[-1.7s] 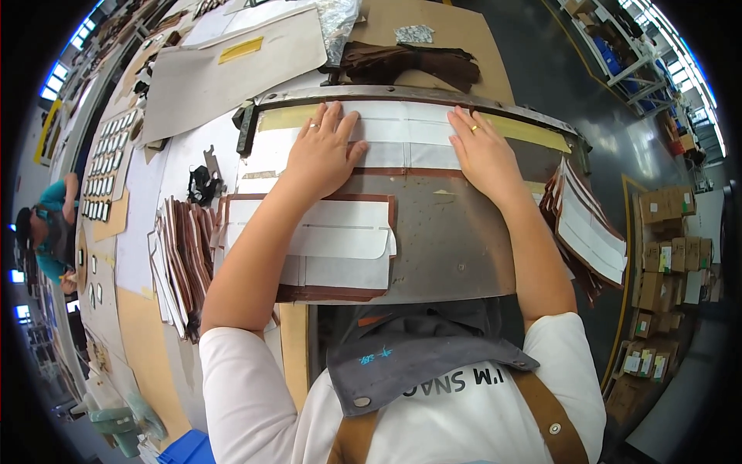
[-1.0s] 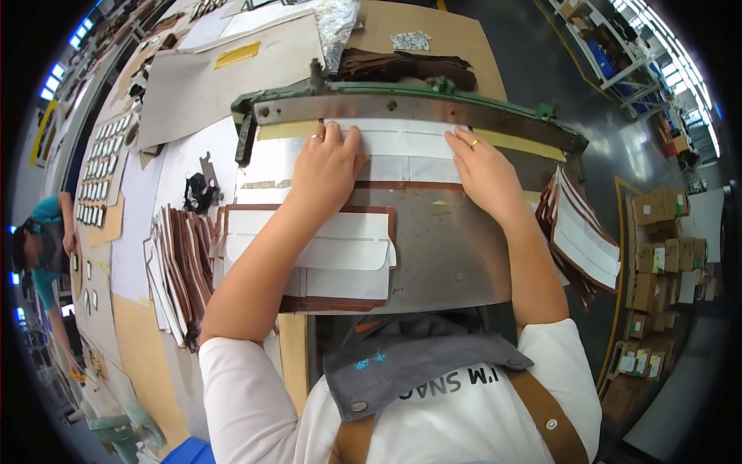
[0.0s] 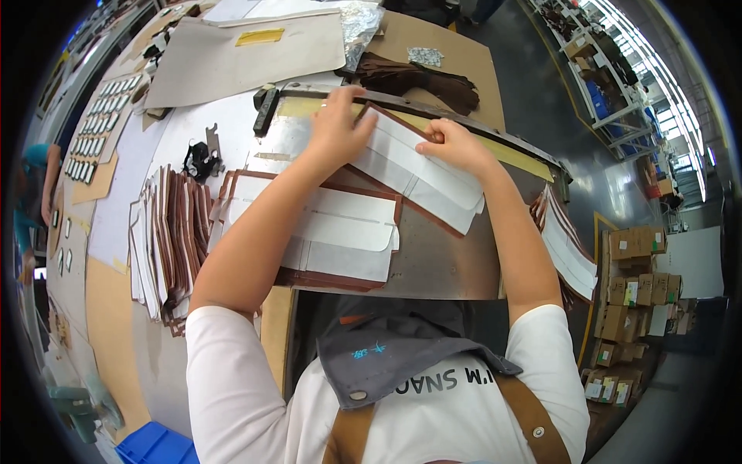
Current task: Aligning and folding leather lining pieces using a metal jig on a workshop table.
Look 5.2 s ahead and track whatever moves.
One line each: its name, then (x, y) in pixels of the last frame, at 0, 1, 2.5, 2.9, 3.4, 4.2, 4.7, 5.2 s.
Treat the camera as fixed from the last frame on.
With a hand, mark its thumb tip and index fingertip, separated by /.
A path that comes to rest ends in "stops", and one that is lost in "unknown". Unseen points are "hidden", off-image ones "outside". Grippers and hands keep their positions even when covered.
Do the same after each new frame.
white-lined brown leather piece: (415, 169) (383, 146) (399, 153) (401, 147) (398, 149) (573, 230) (567, 248) (567, 248)
white-lined brown leather piece: (313, 230) (313, 230) (313, 230) (313, 230) (313, 230) (313, 230) (364, 184) (361, 166)
small stack of leather lining pieces: (311, 247) (311, 247) (311, 247) (311, 247) (311, 247) (311, 247) (361, 199) (358, 179)
left hand: (375, 120)/(363, 99) (382, 164)/(389, 139) (386, 159)/(385, 134) (382, 157)/(383, 132) (382, 146)/(357, 111) (366, 80)/(347, 55) (391, 27)/(364, 11) (336, 137)/(333, 110)
right hand: (421, 147)/(430, 142) (455, 194)/(443, 176) (448, 160)/(447, 145) (392, 125)/(385, 112) (428, 133)/(429, 129) (627, 261)/(632, 251) (417, 200)/(416, 176) (432, 144)/(437, 139)

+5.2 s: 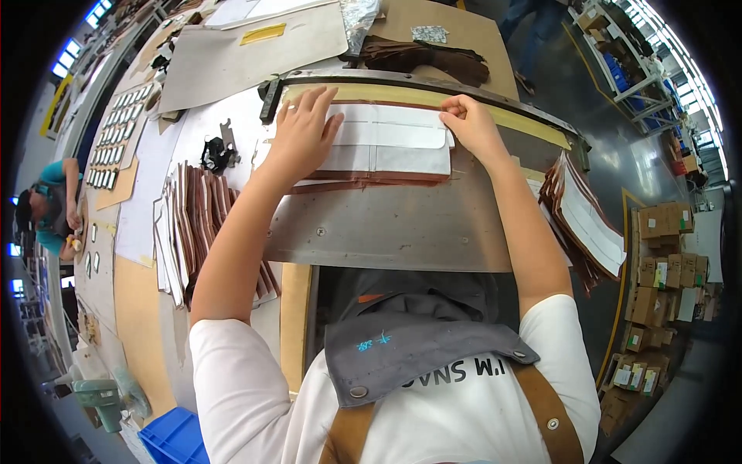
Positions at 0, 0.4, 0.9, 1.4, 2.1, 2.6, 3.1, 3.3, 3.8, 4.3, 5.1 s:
white-lined brown leather piece: (369, 142) (366, 172) (462, 177) (406, 128) (414, 126) (421, 124) (421, 128) (421, 128) (418, 126) (419, 137) (406, 129)
small stack of leather lining pieces: (369, 155) (355, 213) stops
left hand: (341, 116)/(337, 91) (372, 91)/(373, 112) (343, 136)/(347, 151) (380, 147)/(370, 133) (377, 127)/(369, 97) (382, 125)/(373, 96) (377, 127)/(373, 104) (376, 126)/(374, 103) (375, 124)/(375, 102) (360, 116)/(365, 94) (361, 69)/(363, 74)
right hand: (441, 117)/(447, 111) (449, 171)/(447, 162) (609, 137)/(625, 132) (462, 110)/(459, 104) (463, 134)/(464, 113) (465, 132)/(464, 114) (466, 139)/(465, 118) (466, 140)/(464, 119) (402, 106)/(395, 92) (419, 111)/(427, 103) (418, 93)/(422, 95)

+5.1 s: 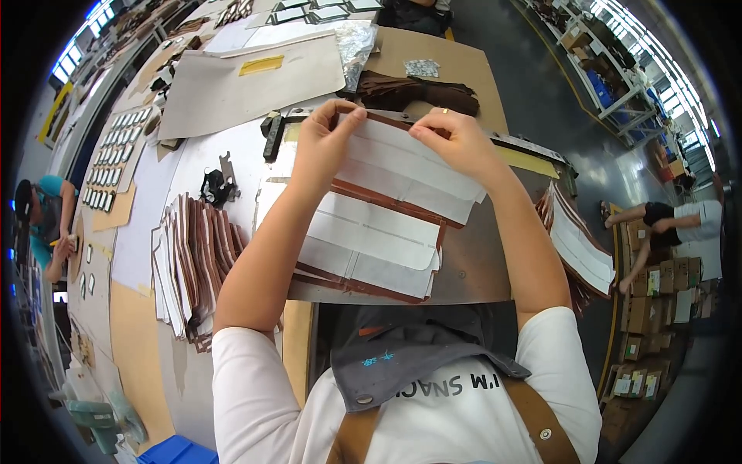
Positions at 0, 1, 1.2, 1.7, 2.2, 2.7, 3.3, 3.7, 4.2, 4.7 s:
white-lined brown leather piece: (406, 169) (391, 157) (394, 158) (400, 160) (404, 160) (401, 164) (404, 154) (393, 158) (409, 157) (588, 233)
white-lined brown leather piece: (357, 241) (357, 241) (357, 241) (357, 241) (357, 241) (357, 241) (357, 241) (357, 241) (357, 241) (373, 210)
small stack of leather lining pieces: (354, 251) (354, 251) (354, 251) (354, 251) (354, 251) (354, 251) (354, 251) (354, 251) (354, 251) (369, 220)
left hand: (362, 109)/(363, 113) (371, 169)/(367, 141) (380, 167)/(376, 140) (379, 164)/(377, 138) (379, 163)/(382, 141) (378, 165)/(383, 144) (381, 164)/(369, 138) (382, 162)/(359, 131) (366, 143)/(347, 119) (374, 224)/(382, 186)
right hand: (415, 133)/(419, 134) (433, 160)/(431, 145) (440, 163)/(439, 144) (440, 168)/(438, 150) (444, 168)/(441, 150) (443, 168)/(441, 149) (376, 140)/(369, 128) (405, 140)/(403, 134) (468, 159)/(474, 146) (634, 261)/(633, 254)

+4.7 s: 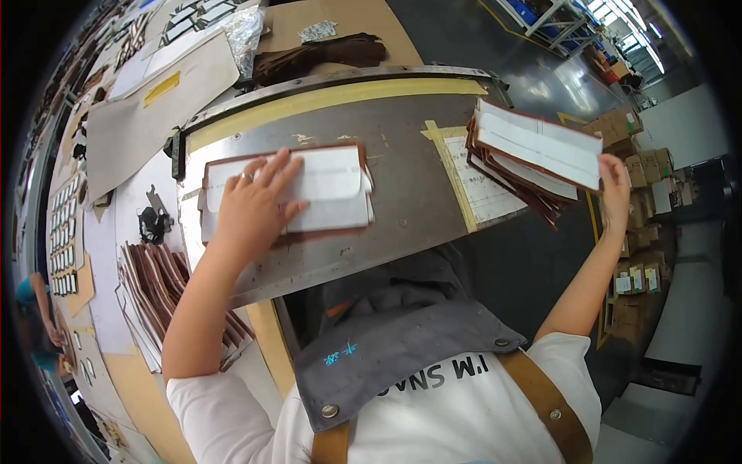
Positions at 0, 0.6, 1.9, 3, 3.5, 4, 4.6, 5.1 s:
white-lined brown leather piece: (290, 191) (284, 175) (353, 36) (309, 127) stops
left hand: (300, 204)/(295, 162) (299, 174)/(297, 156) (301, 233)/(293, 227) (288, 144)/(270, 121) (283, 142)/(267, 120) (279, 142)/(265, 121) (280, 143)/(270, 124) (273, 144)/(268, 126)
right hand: (597, 161)/(594, 154) (321, 151)/(313, 147) (393, 39)/(381, 26) (370, 120)/(361, 101) (365, 119)/(358, 100) (364, 122)/(355, 104) (374, 113)/(365, 101) (276, 115)/(262, 107)

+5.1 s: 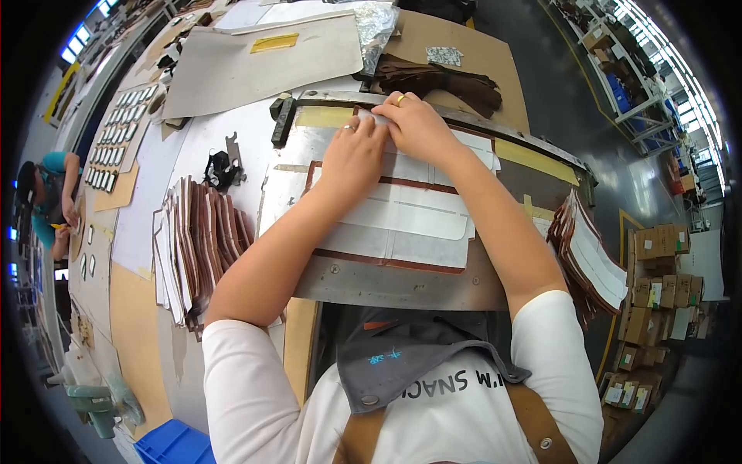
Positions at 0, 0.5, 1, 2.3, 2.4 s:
white-lined brown leather piece: (427, 151) (428, 157) (418, 164) (413, 148) (415, 149)
left hand: (377, 148)/(378, 129) (379, 141)/(370, 115) (368, 105)/(366, 114) (385, 157)/(387, 131) (387, 157)/(389, 131)
right hand: (390, 122)/(379, 108) (430, 135)/(439, 125) (430, 138)/(440, 136) (455, 158)/(455, 140) (457, 160)/(457, 142)

